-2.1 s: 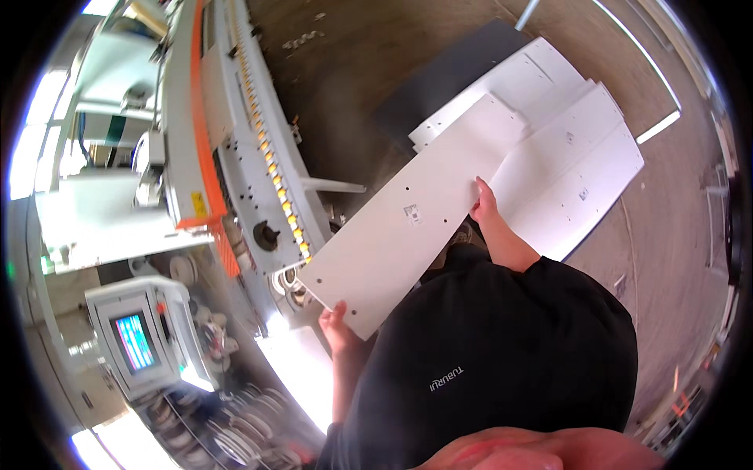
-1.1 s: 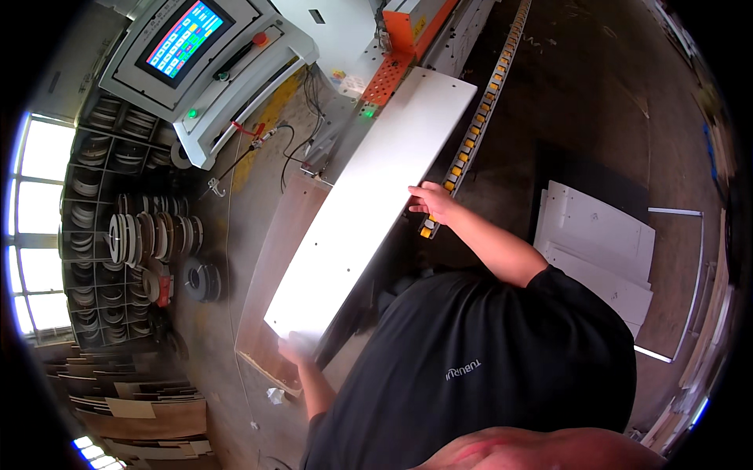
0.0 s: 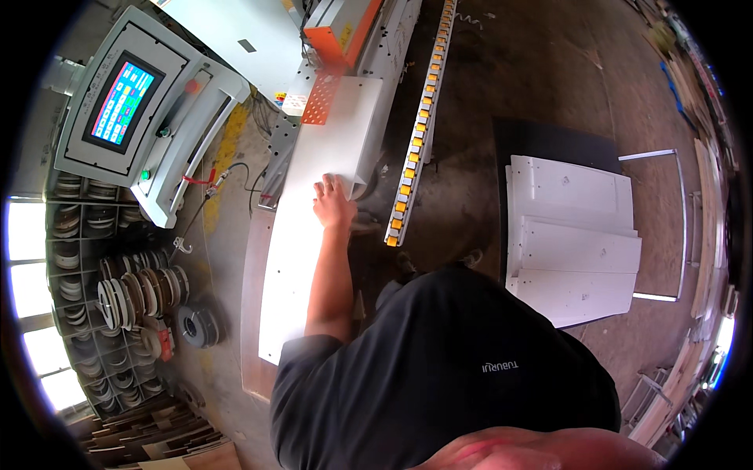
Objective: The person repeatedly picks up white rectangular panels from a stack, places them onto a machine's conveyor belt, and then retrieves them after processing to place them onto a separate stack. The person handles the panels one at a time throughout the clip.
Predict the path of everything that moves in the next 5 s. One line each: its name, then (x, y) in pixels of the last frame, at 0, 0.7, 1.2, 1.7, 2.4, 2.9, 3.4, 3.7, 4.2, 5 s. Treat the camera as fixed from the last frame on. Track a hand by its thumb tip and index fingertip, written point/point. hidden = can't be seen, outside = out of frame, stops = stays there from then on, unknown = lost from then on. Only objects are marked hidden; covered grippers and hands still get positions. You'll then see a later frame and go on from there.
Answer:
long white drilled panel: (315, 206) (320, 181) (327, 154) (344, 108) outside outside outside outside hidden hidden
short white drilled panel: (573, 192) (573, 192) (573, 192) (573, 192) (573, 192) (570, 182) (560, 180) (567, 178) (585, 188) (440, 184)
left hand: (349, 203)/(336, 177) (347, 223)/(342, 210) (340, 245)/(333, 233) (341, 199)/(339, 186) (500, 204)/(495, 204) (526, 194)/(502, 181) (507, 182)/(495, 177) (500, 188)/(494, 187) (528, 211)/(527, 208) (338, 256)/(349, 255)
right hand: (502, 309)/(504, 312) (495, 284)/(497, 285) (487, 267)/(491, 267) (510, 267)/(512, 266) (506, 308)/(501, 309) (474, 348)/(466, 351) (478, 334)/(471, 337) (492, 332)/(487, 332) (551, 238)/(540, 240) (482, 177)/(474, 173)

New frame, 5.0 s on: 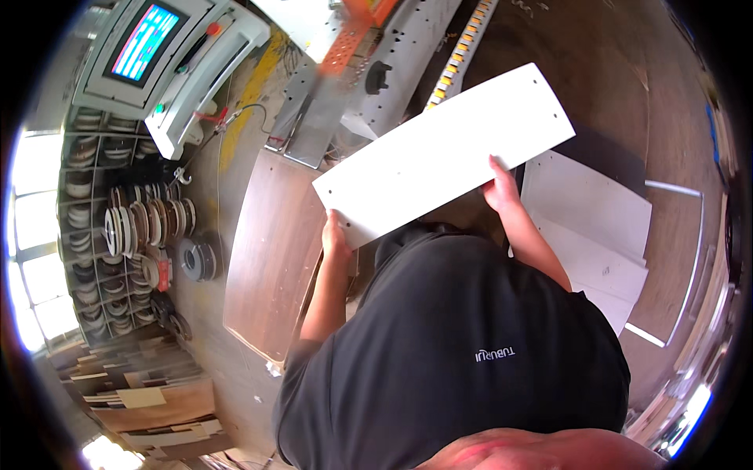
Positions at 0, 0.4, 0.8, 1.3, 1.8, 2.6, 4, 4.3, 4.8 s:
short white drilled panel: (441, 153) (332, 153) (303, 155) (318, 127) (340, 100) (405, 71) (639, 151) (639, 151) hidden
long white drilled panel: (594, 294) (594, 294) (594, 294) (594, 294) (594, 294) (594, 294) (571, 311) (577, 312) (567, 310)
left hand: (330, 209)/(343, 210) (297, 240)/(292, 238) (350, 198)/(334, 178) (347, 155)/(348, 134) (364, 121)/(365, 99) (358, 126)/(364, 118) (427, 276)/(427, 269) (471, 283)/(469, 277) (495, 282)/(497, 274)
right hand: (491, 157)/(485, 151) (389, 132)/(385, 133) (392, 147)/(388, 150) (506, 268)/(507, 266) (496, 273)/(492, 271) (470, 305)/(471, 305) (508, 310)/(498, 306) (507, 318)/(500, 310) (508, 309)/(501, 303)

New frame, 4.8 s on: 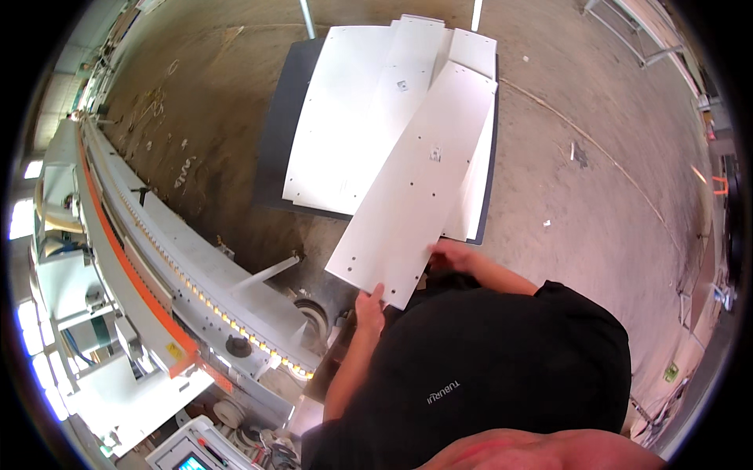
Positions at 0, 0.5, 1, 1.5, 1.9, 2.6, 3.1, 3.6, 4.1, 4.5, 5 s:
long white drilled panel: (418, 182) (368, 281) (321, 358) (305, 425) (300, 440) (290, 433) (273, 427) (265, 422) (253, 420) (233, 401) (160, 286)
left hand: (381, 285)/(379, 277) (326, 374)/(339, 373) (352, 422)/(361, 417) (420, 436)/(425, 431) (436, 439)/(439, 437) (434, 436)/(438, 436) (409, 431)/(413, 430) (381, 416)/(370, 423) (342, 404)/(331, 410) (319, 395)/(309, 400) (418, 357)/(414, 350)
right hand: (431, 246)/(426, 251) (439, 213)/(439, 222) (363, 249)/(365, 254) (295, 359)/(302, 356) (288, 374)/(288, 368) (281, 378)/(278, 364) (250, 364)/(252, 351) (241, 348)/(242, 345) (391, 280)/(394, 274) (432, 283)/(443, 277) (473, 263)/(478, 262)

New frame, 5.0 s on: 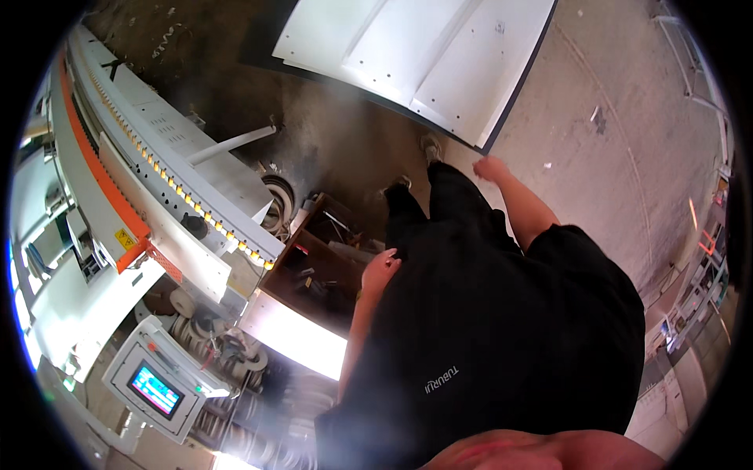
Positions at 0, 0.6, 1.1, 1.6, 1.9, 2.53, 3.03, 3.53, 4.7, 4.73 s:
long white drilled panel: (485, 59) (478, 69) (494, 43) (433, 123) (391, 182) (298, 247) (266, 316) (259, 326) (251, 291) (249, 289)
left hand: (398, 261)/(393, 251) (398, 265)/(394, 261) (417, 191)/(416, 185) (359, 254)/(361, 250) (317, 296)/(330, 295) (338, 344)/(343, 339) (370, 366)/(371, 363) (390, 356)/(394, 358) (354, 341)/(354, 341) (352, 340)/(352, 341)
right hand: (475, 171)/(480, 172) (472, 118)/(487, 129) (477, 143)/(467, 146) (479, 106)/(468, 111) (460, 116)/(456, 124) (311, 163)/(317, 164) (249, 257)/(255, 253) (239, 277)/(238, 260) (198, 248)/(200, 239) (197, 248)/(199, 239)

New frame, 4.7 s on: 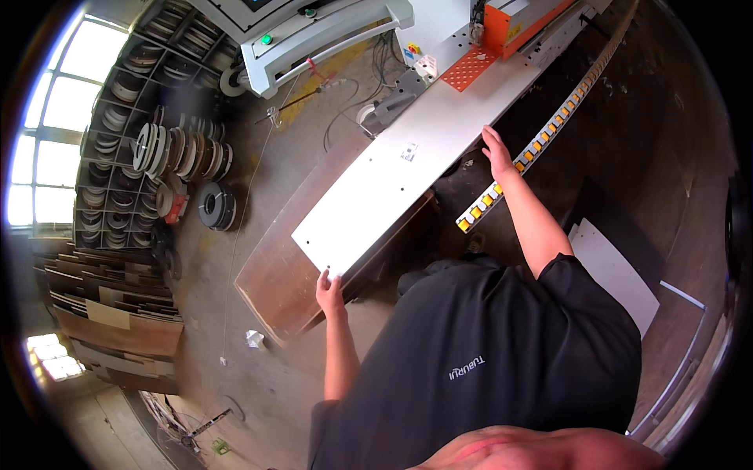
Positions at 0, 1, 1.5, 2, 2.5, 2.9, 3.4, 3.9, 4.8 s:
long white drilled panel: (408, 161) (618, 86) (618, 86) (618, 86) (618, 86) (618, 86) (618, 86) hidden hidden
wide white drilled panel: (559, 371) (559, 371) (559, 371) (540, 362) (558, 377) (556, 379) (518, 339) (509, 312) (391, 194)
left hand: (338, 276)/(330, 270) (400, 234)/(397, 221) (434, 310)/(435, 303) (412, 322)/(409, 316) (448, 334)/(446, 329) (507, 352)/(507, 347) (445, 296)/(441, 296) (385, 263)/(385, 274) (294, 300)/(297, 303)
right hand: (488, 132)/(484, 126) (485, 349)/(486, 348) (465, 360)/(461, 364) (493, 355)/(484, 354) (496, 370)/(488, 364) (493, 371)/(484, 363) (510, 371)/(504, 363) (535, 352)/(528, 344) (462, 198)/(459, 204)

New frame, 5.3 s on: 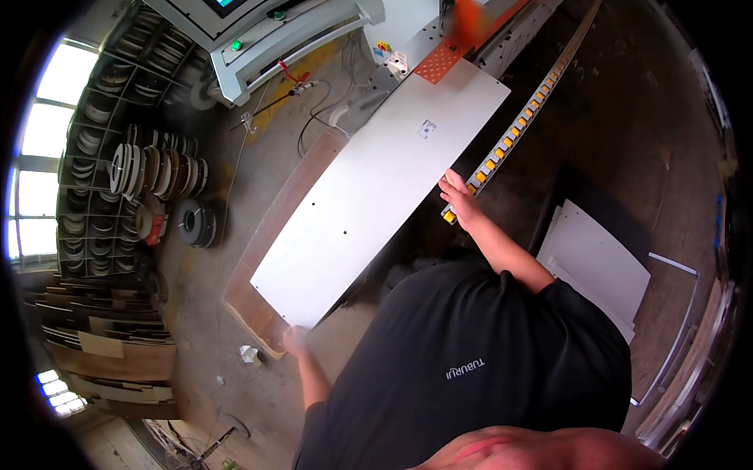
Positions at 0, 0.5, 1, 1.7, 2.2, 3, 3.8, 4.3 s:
wide white drilled panel: (371, 186) (377, 180) (386, 170) (412, 146) (430, 115) (546, 38) stops
narrow white drilled panel: (594, 300) (594, 300) (594, 300) (594, 300) (594, 300) (594, 300) (599, 314) (600, 322)
left hand: (295, 324)/(294, 326) (298, 325)/(298, 325) (321, 306)/(316, 304) (376, 275)/(350, 256) (398, 236)/(380, 214) (514, 288)/(510, 290) (535, 281)/(531, 277) (498, 264)/(493, 262)
right hand: (444, 180)/(446, 170) (456, 176)/(450, 168) (480, 144)/(474, 141) (496, 250)/(495, 245) (493, 349)/(495, 338) (481, 354)/(476, 353) (434, 369)/(428, 367) (537, 335)/(530, 331)

